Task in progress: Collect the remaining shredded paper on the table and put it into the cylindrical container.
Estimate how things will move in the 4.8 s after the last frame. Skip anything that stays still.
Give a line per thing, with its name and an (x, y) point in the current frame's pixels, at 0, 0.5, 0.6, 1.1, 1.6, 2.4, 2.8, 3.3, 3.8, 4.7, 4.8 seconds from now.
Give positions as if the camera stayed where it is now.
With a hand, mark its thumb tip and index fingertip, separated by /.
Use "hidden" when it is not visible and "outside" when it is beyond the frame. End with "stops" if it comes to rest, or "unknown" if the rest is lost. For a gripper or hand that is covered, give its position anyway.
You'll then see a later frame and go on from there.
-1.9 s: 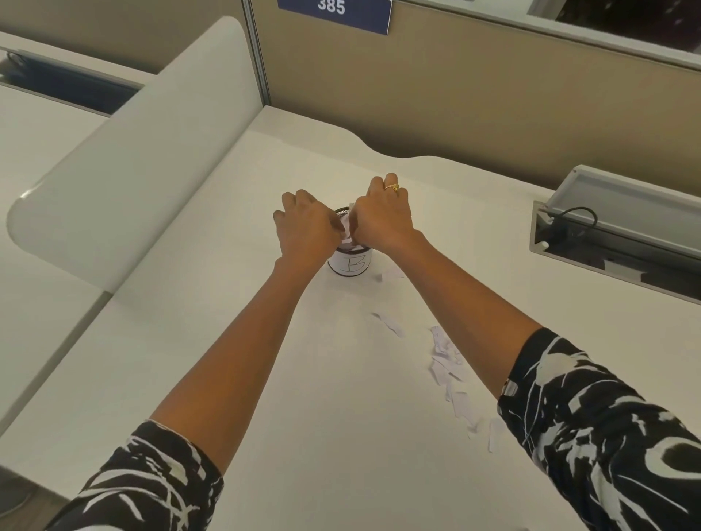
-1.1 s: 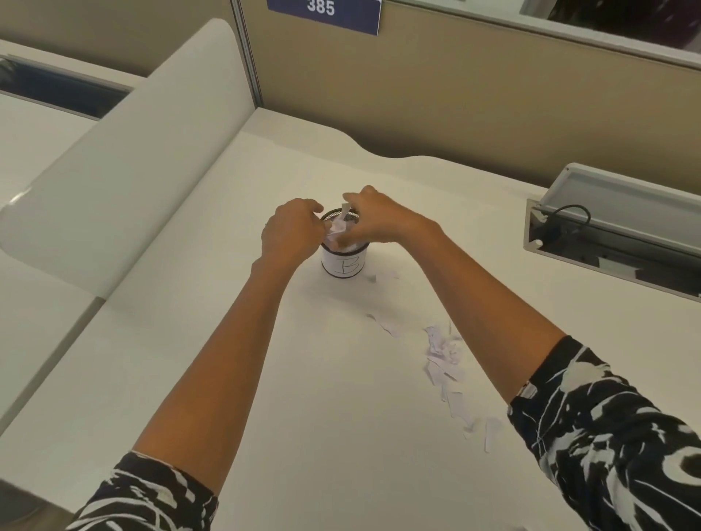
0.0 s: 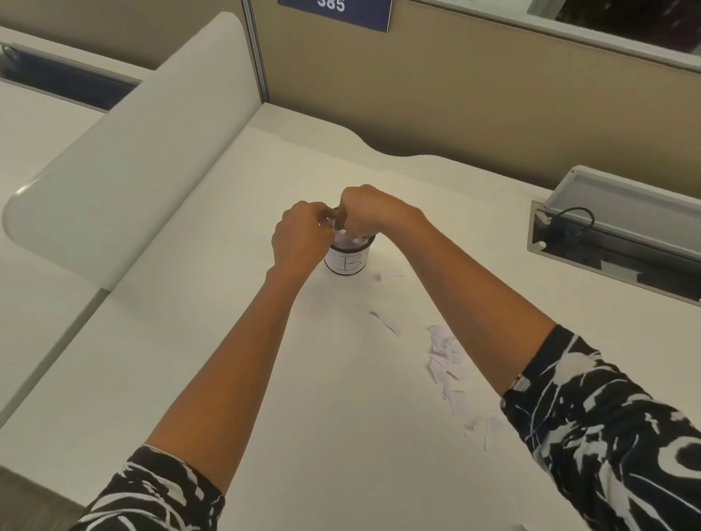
pile of shredded paper: (447, 362) (447, 362) (447, 362) (447, 362) (484, 406) (488, 389) (484, 380) (489, 379) (480, 354) (358, 211) (355, 206)
left hand: (321, 222)/(334, 216) (331, 230)/(341, 226) (353, 256)/(361, 251) (388, 346)/(393, 303) (462, 403)/(481, 367) (473, 405)/(475, 370) (480, 423)/(477, 352) (483, 386)/(484, 388) (454, 356)/(466, 352) (336, 223)/(347, 222) (334, 215)/(344, 215)
right hand: (353, 232)/(344, 231) (396, 218)/(385, 218) (398, 244)/(388, 241) (433, 335)/(414, 319) (518, 405)/(501, 380) (504, 419)/(518, 387) (497, 423)/(510, 361) (518, 392)/(502, 389) (523, 369)/(512, 373) (383, 211)/(374, 211) (375, 204)/(367, 202)

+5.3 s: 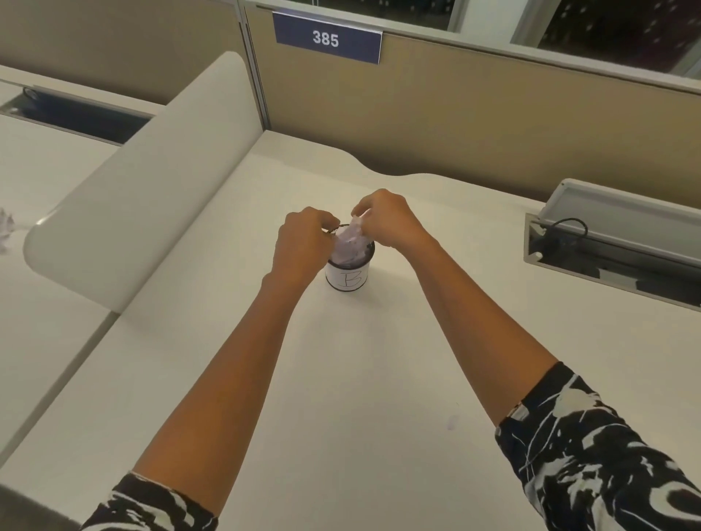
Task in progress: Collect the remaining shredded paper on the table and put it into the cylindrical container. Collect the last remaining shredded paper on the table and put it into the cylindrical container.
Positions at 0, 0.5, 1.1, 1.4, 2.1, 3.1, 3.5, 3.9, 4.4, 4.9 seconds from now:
pile of shredded paper: (348, 238) (348, 246) (347, 255) stops
left hand: (330, 235)/(334, 222) (315, 250)/(324, 249) (324, 217)/(324, 221) (299, 251)/(319, 233) (297, 273)/(329, 251) (294, 310)/(305, 277) (308, 272)/(328, 257) (307, 306)/(324, 281) (337, 321)/(312, 291) (348, 309)/(326, 278)
right hand: (367, 222)/(356, 216) (348, 257)/(340, 259) (384, 200)/(366, 198) (374, 240)/(360, 235) (397, 272)/(370, 246) (405, 274)/(385, 260) (380, 253)/(358, 230) (392, 298)/(376, 277) (385, 320)/(387, 289) (366, 302)/(378, 271)

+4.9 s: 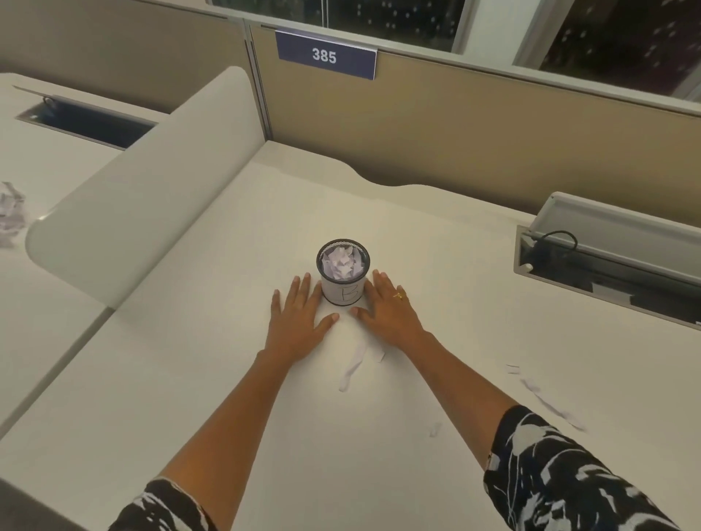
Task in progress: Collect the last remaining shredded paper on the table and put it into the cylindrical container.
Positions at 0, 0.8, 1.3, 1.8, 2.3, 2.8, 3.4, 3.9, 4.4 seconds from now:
small bunch of paper strips: (549, 403) (549, 403) (501, 392) (493, 415) (491, 418) (489, 392) (482, 402) (474, 411) (411, 373)
left hand: (335, 312)/(316, 282) (400, 404)/(385, 366) (501, 448)/(466, 385) (452, 422)/(449, 382) (458, 424)/(455, 398) (477, 439)/(469, 344) (483, 414)/(484, 407) (465, 411)/(466, 417) (412, 376)/(409, 381)
right hand: (354, 306)/(368, 277) (414, 394)/(401, 369) (547, 407)/(534, 381) (524, 456)/(534, 416) (515, 477)/(528, 441) (491, 435)/(533, 364) (494, 413)/(490, 405) (494, 420)/(479, 415) (422, 377)/(419, 372)

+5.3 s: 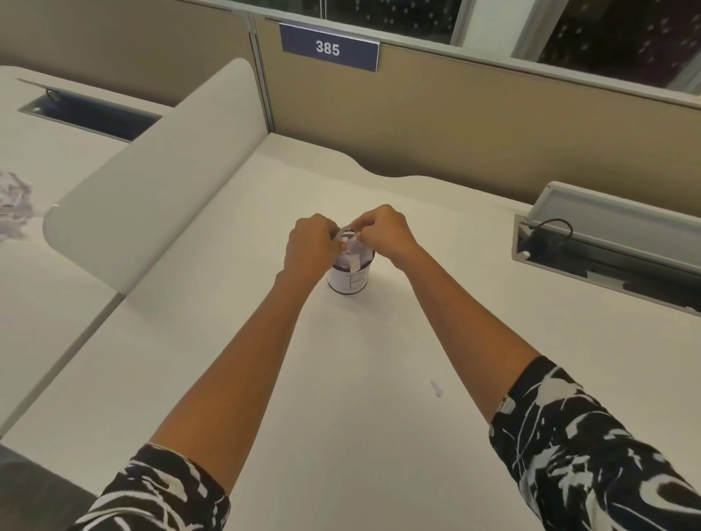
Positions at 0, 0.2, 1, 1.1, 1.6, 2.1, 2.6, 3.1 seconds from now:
single paper scrap: (436, 389) (436, 389) (436, 389) (436, 389) (436, 389) (404, 338) (374, 291) (346, 247)
left hand: (343, 244)/(339, 246) (329, 240)/(337, 240) (327, 243)/(332, 250) (326, 244)/(334, 249) (421, 329)/(426, 319) (428, 392)/(439, 395) (374, 284)/(376, 284) (333, 247)/(331, 244)
right hand: (366, 237)/(353, 230) (372, 231)/(357, 225) (352, 252)/(355, 247) (350, 254)/(355, 252) (422, 256)/(415, 256) (475, 333)/(464, 328) (420, 295)/(406, 292) (352, 283)/(339, 260)

